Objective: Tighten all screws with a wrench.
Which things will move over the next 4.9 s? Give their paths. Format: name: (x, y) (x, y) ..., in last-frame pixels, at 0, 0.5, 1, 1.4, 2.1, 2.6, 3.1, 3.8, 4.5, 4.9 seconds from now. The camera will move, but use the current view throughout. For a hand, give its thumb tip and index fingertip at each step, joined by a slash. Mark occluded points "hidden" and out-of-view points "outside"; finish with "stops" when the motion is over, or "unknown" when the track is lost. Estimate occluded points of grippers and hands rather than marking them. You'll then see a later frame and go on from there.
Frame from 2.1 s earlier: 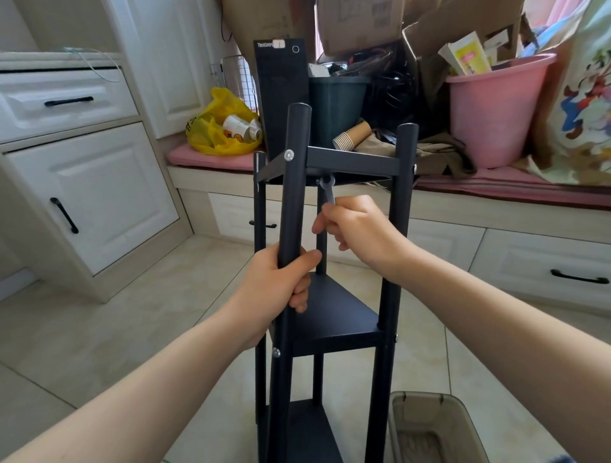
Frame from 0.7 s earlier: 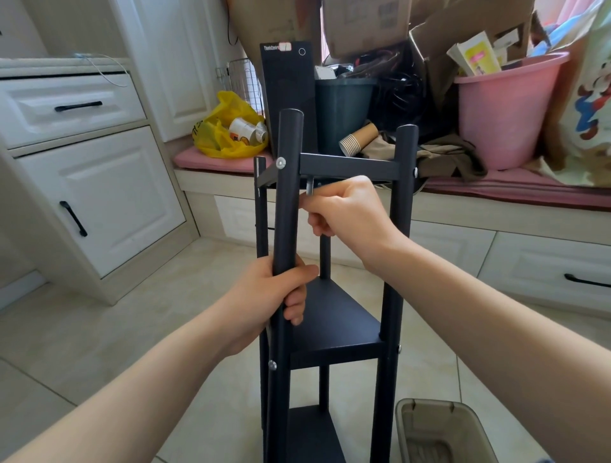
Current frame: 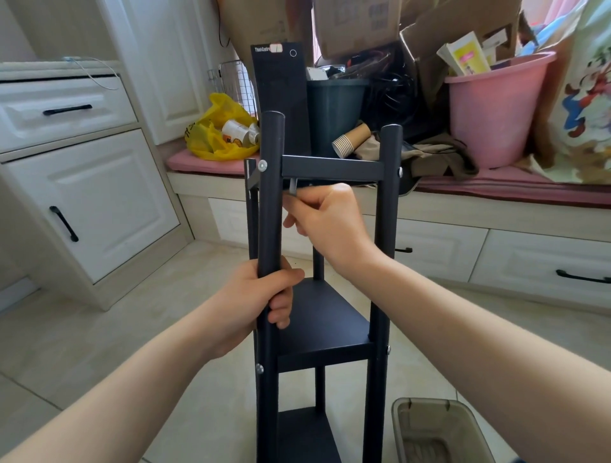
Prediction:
small silver wrench: (293, 188) (288, 184) (299, 194) (304, 189) (295, 185) (300, 193) (303, 191) (296, 187) (301, 192) (304, 196)
left hand: (303, 275)/(281, 289) (307, 276)/(284, 290) (304, 277)/(281, 294) (312, 280)/(289, 295) (311, 284)/(287, 294) (307, 280)/(284, 293) (309, 282)/(286, 297) (313, 288)/(283, 299) (311, 282)/(284, 296) (308, 281)/(286, 295)
right hand: (284, 195)/(284, 219) (282, 189)/(283, 215) (298, 204)/(292, 226) (300, 198)/(292, 220) (288, 189)/(288, 217) (293, 206)/(293, 228) (297, 202)/(292, 223) (289, 190)/(283, 210) (292, 199)/(288, 227) (297, 204)/(305, 230)

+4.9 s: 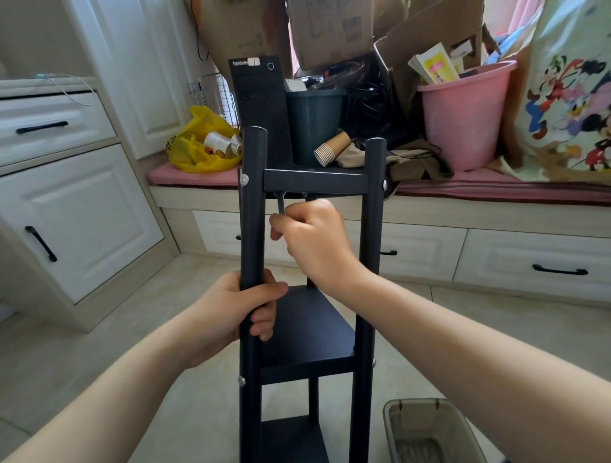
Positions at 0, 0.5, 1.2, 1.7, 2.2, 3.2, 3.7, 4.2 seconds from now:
black three-tier shelf rack: (305, 330) (304, 331) (306, 331) (292, 325) (286, 323) (274, 328) (288, 335) (294, 335)
small silver wrench: (281, 206) (273, 200) (275, 198) (295, 210) (338, 206) (318, 206) (309, 205) (292, 208)
left hand: (289, 289)/(267, 304) (288, 290)/(263, 305) (287, 291)/(264, 306) (271, 276)/(248, 293) (267, 274)/(239, 294) (246, 266)/(227, 279) (252, 265)/(226, 281) (244, 256)/(233, 269)
right hand: (275, 214)/(284, 239) (265, 208)/(265, 234) (267, 201)/(275, 229) (298, 225)/(287, 242) (334, 219)/(321, 230) (310, 222)/(298, 234) (300, 222)/(289, 239) (289, 226)/(275, 235)

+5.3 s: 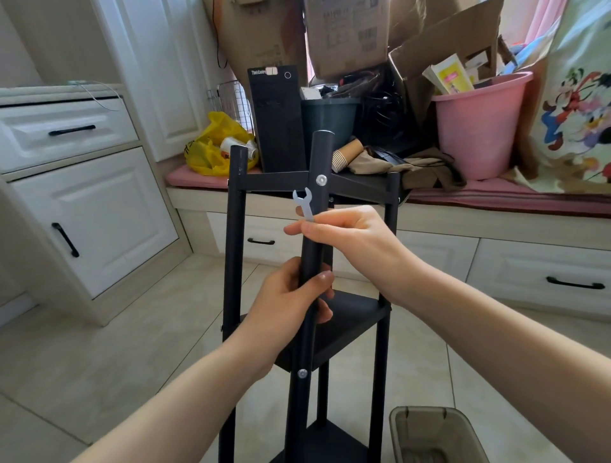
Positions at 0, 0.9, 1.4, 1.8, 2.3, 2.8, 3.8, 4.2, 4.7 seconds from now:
black three-tier shelf rack: (320, 329) (318, 328) (328, 326) (339, 328) (325, 329) (307, 328) stops
small silver wrench: (305, 208) (335, 213) (340, 221) (339, 225) (315, 220) (294, 213) (286, 207) (287, 203) (288, 215)
left hand: (327, 270)/(330, 270) (316, 252)/(312, 273) (318, 252)/(318, 277) (322, 257)/(317, 286) (297, 254)/(293, 282) (281, 257)/(278, 286) stops
right hand: (303, 225)/(288, 229) (329, 224)/(315, 233) (338, 228)/(323, 238) (329, 234)/(320, 241) (309, 232)/(303, 249) (290, 225)/(288, 243) (279, 209)/(272, 232) (281, 208)/(275, 223) (285, 225)/(282, 245)

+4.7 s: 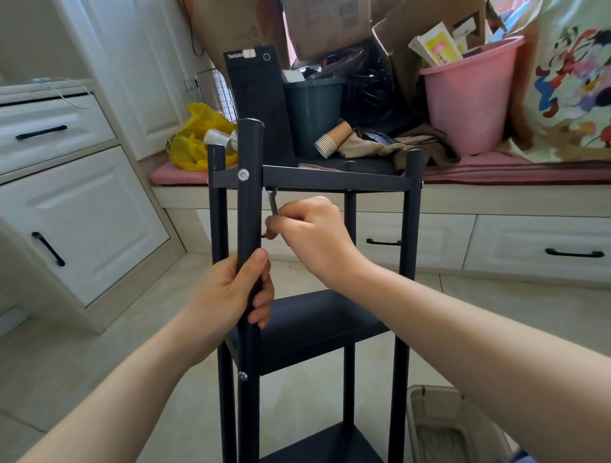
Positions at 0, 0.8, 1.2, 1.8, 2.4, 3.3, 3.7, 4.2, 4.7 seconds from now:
small silver wrench: (273, 204) (280, 196) (276, 192) (276, 198) (280, 201) (274, 193) (277, 193) (312, 219) (382, 230)
left hand: (268, 248)/(267, 285) (271, 250)/(269, 286) (277, 249)/(273, 288) (276, 245)/(271, 286) (271, 252)/(269, 288) (275, 254)/(270, 289) (275, 254)/(271, 288) (268, 247)/(267, 283) (278, 269)/(251, 285)
right hand: (270, 216)/(269, 237) (273, 202)/(265, 223) (272, 198)/(264, 214) (271, 205)/(268, 230) (279, 212)/(283, 239) (264, 200)/(255, 216) (271, 194)/(268, 219) (309, 228)/(302, 243) (381, 238)/(372, 258)

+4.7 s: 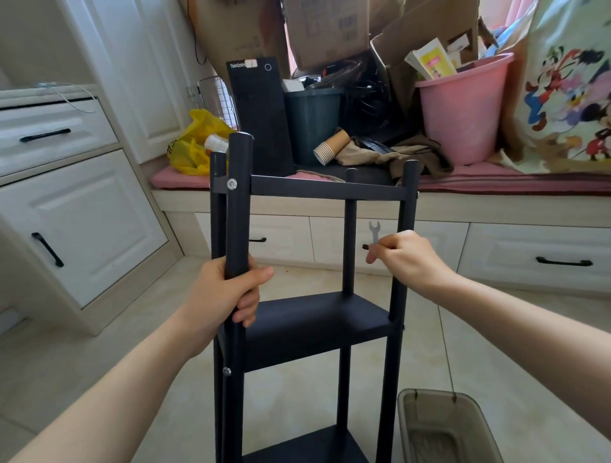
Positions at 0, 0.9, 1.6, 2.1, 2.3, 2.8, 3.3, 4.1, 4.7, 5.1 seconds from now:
black three-tier shelf rack: (304, 327) (298, 324) (287, 316) (278, 312) (276, 314) (277, 327) (276, 328) (279, 333) (271, 350) (282, 349)
small silver wrench: (375, 236) (396, 227) (389, 213) (367, 196) (354, 199) (334, 205) (329, 202) (314, 196) (284, 201) (278, 189)
left hand: (275, 271)/(249, 285) (250, 252)/(237, 279) (217, 240)/(214, 251) (188, 239)/(188, 245) (181, 245)/(180, 250) (185, 254)/(176, 255) (185, 266)/(174, 263) (305, 292)/(296, 259) (318, 273)/(311, 282) (308, 272)/(300, 282)
right hand: (375, 243)/(366, 262) (388, 237)/(378, 250) (381, 224)/(371, 240) (356, 211)/(343, 223) (345, 214)/(333, 228) (325, 222)/(313, 238) (321, 218)/(307, 230) (308, 211)/(287, 222) (275, 218)/(261, 232) (266, 209)/(250, 212)

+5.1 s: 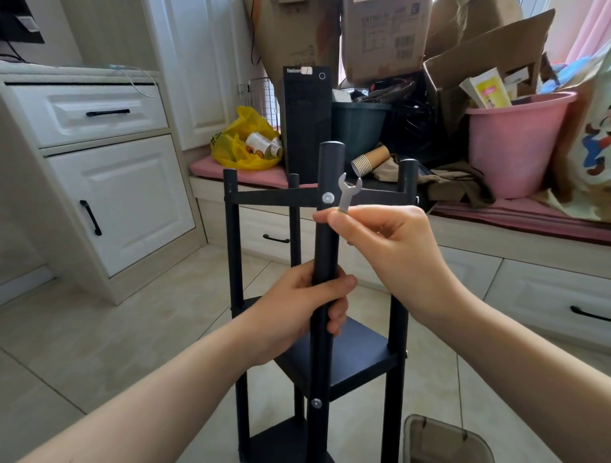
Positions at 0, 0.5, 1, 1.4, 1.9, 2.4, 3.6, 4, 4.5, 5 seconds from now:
black three-tier shelf rack: (325, 353) (327, 346) (344, 357) (371, 371) (378, 380) (374, 383) (374, 387) stops
small silver wrench: (346, 198) (352, 204) (346, 227) (360, 234) (368, 227) (365, 224) (347, 220) (344, 218) (363, 225) (357, 224)
left hand: (356, 282)/(345, 290) (331, 248)/(306, 281) (327, 240)/(308, 279) (353, 248)/(331, 289) (349, 243)/(343, 298) (347, 244)/(340, 299) (346, 248)/(339, 303) (343, 248)/(333, 302) (343, 248)/(334, 300) (347, 249)/(338, 303)
right hand: (330, 215)/(315, 216) (345, 217)/(330, 239) (345, 238)/(340, 257) (352, 242)/(349, 262) (359, 234)/(349, 252) (356, 234)/(352, 258) (339, 227)/(335, 251) (338, 227)/(330, 249) (360, 231)/(358, 262) (354, 231)/(351, 260)

